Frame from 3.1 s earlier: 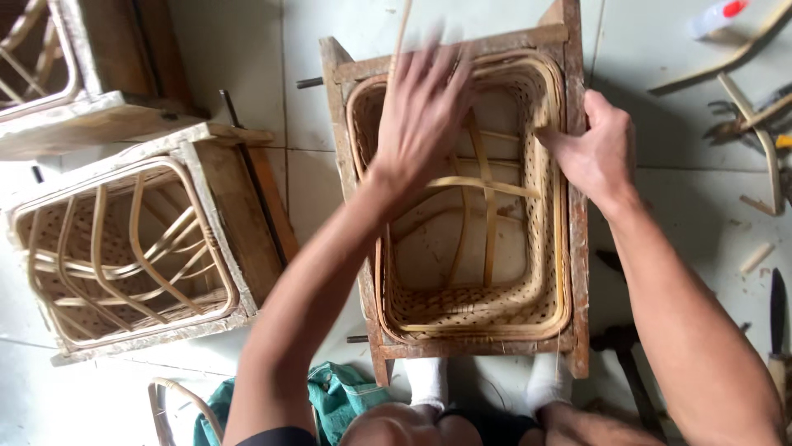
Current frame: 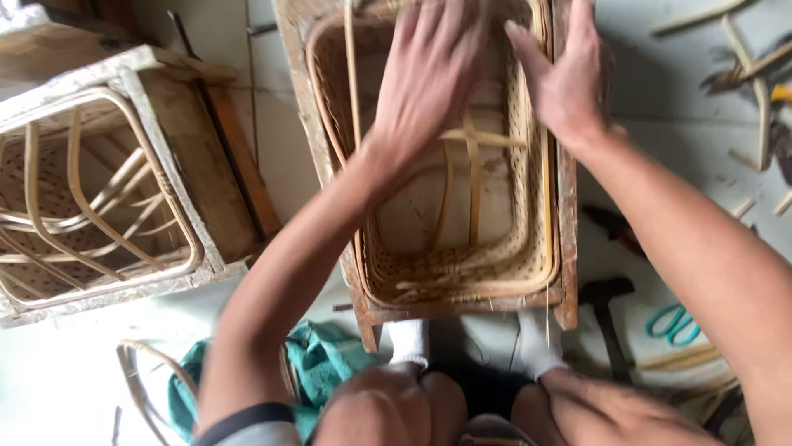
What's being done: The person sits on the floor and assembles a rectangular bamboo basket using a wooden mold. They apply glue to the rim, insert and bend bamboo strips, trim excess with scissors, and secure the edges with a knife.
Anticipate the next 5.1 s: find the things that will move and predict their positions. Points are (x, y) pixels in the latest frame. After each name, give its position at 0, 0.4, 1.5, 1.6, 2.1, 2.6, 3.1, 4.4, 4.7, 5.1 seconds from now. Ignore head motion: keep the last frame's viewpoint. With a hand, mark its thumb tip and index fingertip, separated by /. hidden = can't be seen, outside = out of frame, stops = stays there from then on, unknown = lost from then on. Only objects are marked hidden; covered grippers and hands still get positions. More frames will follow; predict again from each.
wooden mold with woven bamboo basket: (436, 161) (436, 161) (436, 161) (436, 161) (436, 161) (436, 161) (436, 161) (466, 154) (478, 147) (472, 149)
long bent bamboo rim strip: (356, 124) (360, 154) (365, 271) (364, 272) (348, 69) (346, 82) (355, 94) (336, 77) (341, 64) (337, 48)
left hand: (473, 79)/(474, 33) (422, 272)/(403, 267) (350, 106)/(325, 51) (349, 106)/(323, 50) (339, 111)/(304, 50) (374, 132)/(280, 101) (379, 152)/(272, 134) (359, 128)/(318, 123) (369, 93)/(270, 83) (358, 51)/(290, 56)
right hand: (520, 34)/(555, 0) (511, 190)/(577, 114) (402, 312)/(389, 283) (407, 322)/(388, 279) (404, 281)/(393, 253) outside outside outside outside outside

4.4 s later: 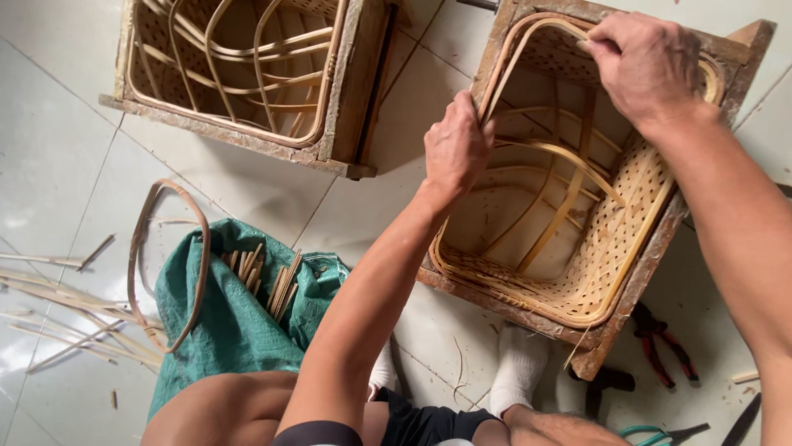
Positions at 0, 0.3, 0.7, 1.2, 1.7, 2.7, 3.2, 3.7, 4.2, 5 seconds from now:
wooden mold with woven bamboo basket: (575, 180) (588, 178) (584, 176) (590, 161) (587, 161) (565, 192) (571, 199) (566, 199) (568, 193) (562, 195)
long bent bamboo rim strip: (504, 77) (520, 67) (523, 57) (524, 39) (517, 35) (459, 220) (494, 75) (498, 65) stops
left hand: (495, 122)/(468, 99) (524, 100)/(471, 45) (538, 67)/(488, 41) (520, 61)/(494, 45) (516, 63)/(489, 48) (504, 79)/(488, 82) (497, 97)/(469, 78) (493, 96)/(465, 68) (493, 94)/(468, 72) (485, 96)/(459, 70)
right hand: (597, 45)/(598, 52) (602, 46)/(606, 49) (598, 52)/(600, 58) (589, 43)/(594, 54) (465, 177)/(470, 183) (445, 286)/(457, 287) (444, 254)/(455, 269) (618, 109)/(639, 100) (654, 97)/(694, 56) (643, 102)/(675, 69)

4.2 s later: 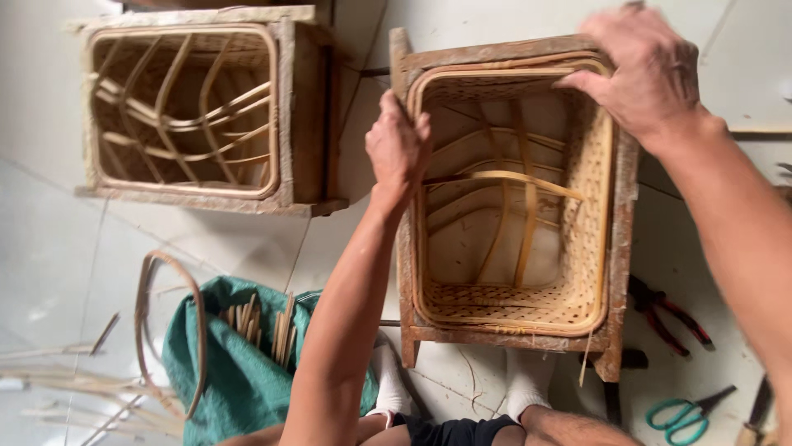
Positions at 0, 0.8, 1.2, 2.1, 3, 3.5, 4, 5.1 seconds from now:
long bent bamboo rim strip: (423, 84) (421, 84) (417, 85) (421, 79) (418, 202) (419, 192) (420, 104) (414, 99)
pruning shears with yellow and black handles: hidden outside outside outside outside outside (773, 380) (508, 146)
left hand: (426, 112)/(397, 96) (419, 116)/(387, 96) (422, 99)/(392, 99) (490, 77)/(501, 55) (496, 85)/(492, 83) (505, 83)/(505, 78) (495, 88)/(507, 69) (492, 97)/(501, 72)
right hand: (578, 85)/(604, 40) (566, 94)/(586, 59) (571, 66)/(573, 74) (567, 61)/(569, 65) outside unknown

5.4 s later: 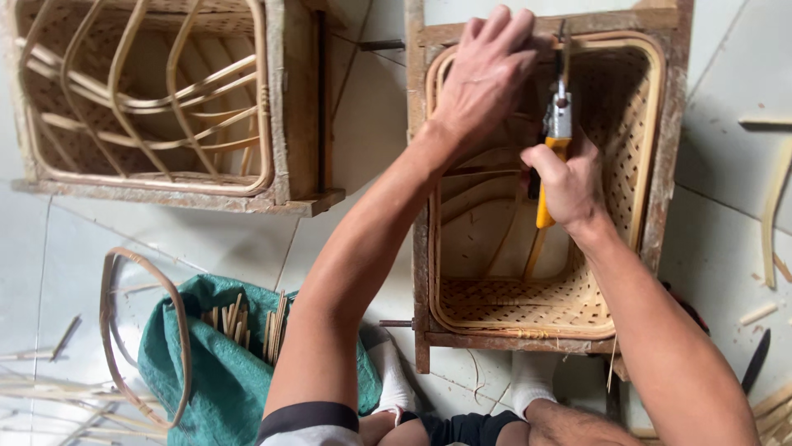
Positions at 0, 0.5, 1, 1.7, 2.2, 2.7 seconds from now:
long bent bamboo rim strip: (439, 68) (435, 64) (434, 62) (443, 59) stops
pruning shears with yellow and black handles: (557, 130) (747, 164) (718, 201) (729, 181) stops
left hand: (527, 68)/(529, 53) (518, 65)/(538, 43) (534, 62)/(546, 57) (535, 81)/(544, 48) (541, 74)/(551, 61) (533, 76)/(548, 61)
right hand: (531, 151)/(535, 141) (668, 181)/(676, 172) (694, 196)/(744, 173) (558, 50)/(560, 62) (564, 49)/(567, 50) (560, 51)/(559, 55)

